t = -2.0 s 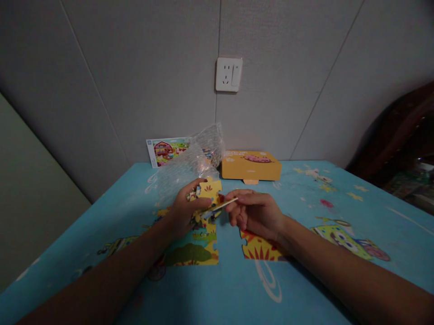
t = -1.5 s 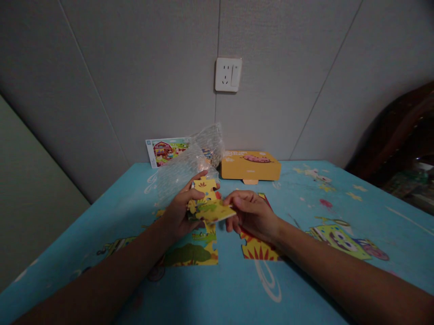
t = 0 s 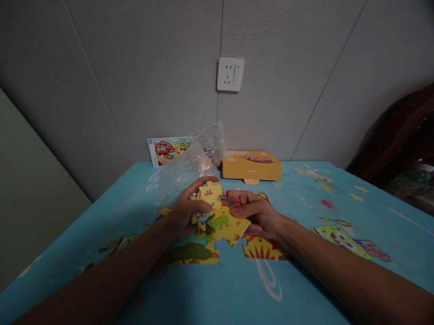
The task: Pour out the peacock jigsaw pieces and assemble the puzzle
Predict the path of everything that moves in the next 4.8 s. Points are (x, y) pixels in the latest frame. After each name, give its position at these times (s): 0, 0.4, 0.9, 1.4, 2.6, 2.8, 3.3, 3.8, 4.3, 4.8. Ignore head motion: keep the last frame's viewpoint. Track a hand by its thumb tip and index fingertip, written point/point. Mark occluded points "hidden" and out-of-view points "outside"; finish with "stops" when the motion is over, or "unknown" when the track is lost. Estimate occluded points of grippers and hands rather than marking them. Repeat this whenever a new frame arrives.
stack of jigsaw pieces: (204, 204) (206, 200) (205, 199) (204, 199) (214, 207) stops
yellow and green jigsaw piece: (229, 225) (229, 222) (239, 210) (235, 210) hidden hidden hidden hidden hidden hidden
orange lion jigsaw section: (262, 244) (262, 244) (262, 244) (262, 244) (261, 235) (261, 235) (239, 220) (236, 222) (235, 229) (235, 232)
left hand: (214, 211)/(218, 181) (216, 213)/(222, 188) (219, 200)/(218, 177) (216, 193)/(215, 179) (215, 218)/(228, 200) stops
right hand: (233, 213)/(238, 205) (231, 212)/(235, 204) (238, 200)/(246, 194) (233, 200)/(243, 199) (257, 227)/(255, 195) (254, 219)/(255, 192) (238, 184)/(245, 185) (237, 180)/(240, 178) (228, 214)/(241, 200) (225, 215)/(237, 203)

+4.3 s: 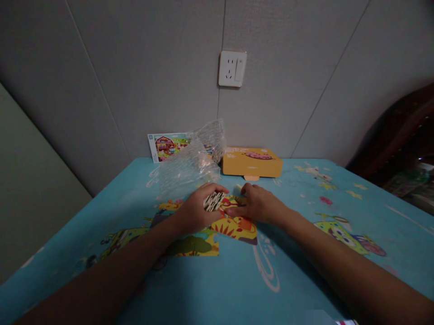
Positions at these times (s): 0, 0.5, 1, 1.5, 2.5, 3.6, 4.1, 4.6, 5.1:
stack of jigsaw pieces: (214, 201) (213, 201) (204, 189) (202, 192) (206, 193) (206, 192) (218, 207) (222, 201) (234, 191)
orange lion jigsaw section: (235, 224) (234, 227) (230, 219) (228, 222) (228, 213) (232, 199) hidden hidden hidden
left hand: (219, 212)/(227, 195) (219, 212)/(227, 195) (215, 198)/(215, 179) (217, 199)/(215, 178) (215, 202)/(218, 188) (218, 205)/(220, 182) (227, 233)/(229, 185) (226, 211)/(222, 182) (222, 207)/(223, 189)
right hand: (227, 209)/(241, 196) (225, 210)/(237, 199) (230, 188)/(245, 197) (225, 206)/(226, 201) (224, 215)/(229, 209) (229, 207)/(231, 194) (219, 225)/(213, 198) (218, 215)/(217, 193) (226, 206)/(229, 182)

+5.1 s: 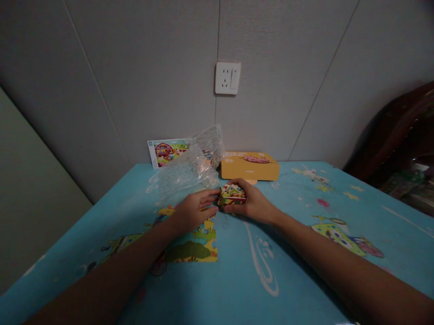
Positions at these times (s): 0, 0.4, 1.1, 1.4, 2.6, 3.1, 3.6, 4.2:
stack of jigsaw pieces: (232, 195) (231, 199) (230, 191) (230, 194) (221, 193) (227, 188) (224, 195) hidden
clear bubble wrap bag: (183, 173) (183, 173) (183, 173) (182, 172) (201, 178) (212, 181) (232, 190) (232, 219)
left hand: (220, 212)/(222, 193) (222, 213)/(221, 194) (214, 202)/(218, 184) (190, 192)/(189, 173) (226, 211)/(235, 207) (234, 224)/(244, 219) (209, 195)/(209, 181) (199, 181)/(215, 185)
right hand: (224, 211)/(227, 186) (229, 214)/(227, 192) (224, 203)/(229, 184) (226, 205)/(228, 188) (213, 209)/(212, 191) (225, 193)/(217, 183) (222, 201)/(226, 178) unknown

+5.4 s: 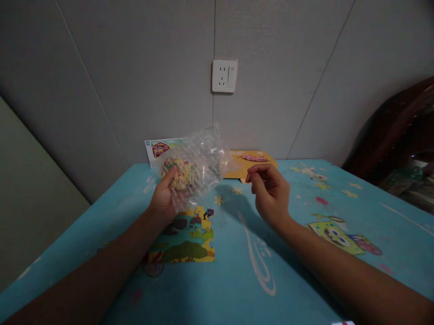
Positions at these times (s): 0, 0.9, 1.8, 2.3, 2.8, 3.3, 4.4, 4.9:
stack of jigsaw pieces: (180, 173) (171, 175) (168, 178) stops
hippo jigsaw section: (185, 234) (184, 234) (212, 226) (213, 227) (224, 228) (225, 223) (218, 229) (218, 231)
clear bubble wrap bag: (192, 172) (178, 171) (176, 171) (169, 178) stops
left hand: (178, 169)/(185, 165) (173, 169)/(178, 166) (172, 169)/(175, 167) (172, 175)/(151, 166) (224, 253)/(231, 212) (217, 224)/(223, 219) (203, 209)/(214, 209) (208, 210)/(215, 210)
right hand: (247, 175)/(244, 174) (202, 247)/(195, 214) (246, 244)/(228, 218) (249, 250)/(225, 218) (245, 249)/(241, 228) (235, 223)/(241, 221) (220, 253)/(225, 225) (222, 254)/(225, 231)

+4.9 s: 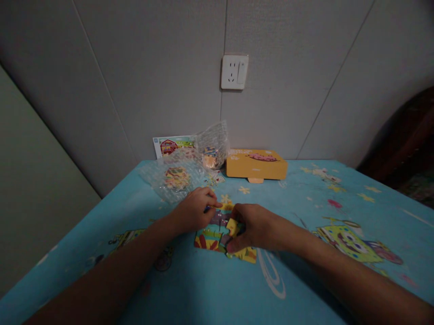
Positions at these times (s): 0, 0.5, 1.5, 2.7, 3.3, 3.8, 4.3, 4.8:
hippo jigsaw section: (224, 230) (228, 217) (233, 201) (211, 222) (211, 250) (213, 250) (229, 204) (227, 200)
left hand: (214, 208)/(222, 208) (212, 207)/(224, 201) (207, 184)/(207, 176) (214, 185)/(220, 184) (214, 184)/(219, 187) (215, 185)/(219, 188) (215, 185)/(220, 188) (229, 216)/(227, 198)
right hand: (230, 253)/(233, 230) (230, 222)/(233, 211) (229, 208)/(235, 206) (221, 231)/(211, 218) (211, 268)/(213, 240) (212, 268)/(216, 236) (226, 215)/(227, 201) (225, 207)/(225, 202)

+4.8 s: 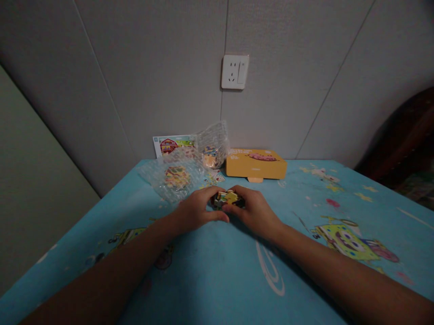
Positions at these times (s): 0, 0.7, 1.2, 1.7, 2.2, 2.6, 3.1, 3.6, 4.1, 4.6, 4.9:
left hand: (229, 215)/(227, 197) (222, 202)/(224, 188) (221, 202)/(228, 188) (222, 206)/(226, 182) (220, 202)/(224, 191) (220, 201)/(224, 189) (220, 202)/(225, 191) (220, 203)/(223, 190) (218, 203)/(222, 187) (218, 202)/(225, 182) (219, 203)/(225, 185)
right hand: (224, 206)/(225, 201) (229, 202)/(223, 184) (229, 198)/(223, 189) (229, 200)/(224, 181) (230, 197)/(220, 180) (231, 193)/(225, 188) (240, 190)/(235, 191) (242, 186)/(236, 183) (240, 197)/(232, 185) (237, 198)/(227, 185) (235, 196)/(224, 183)

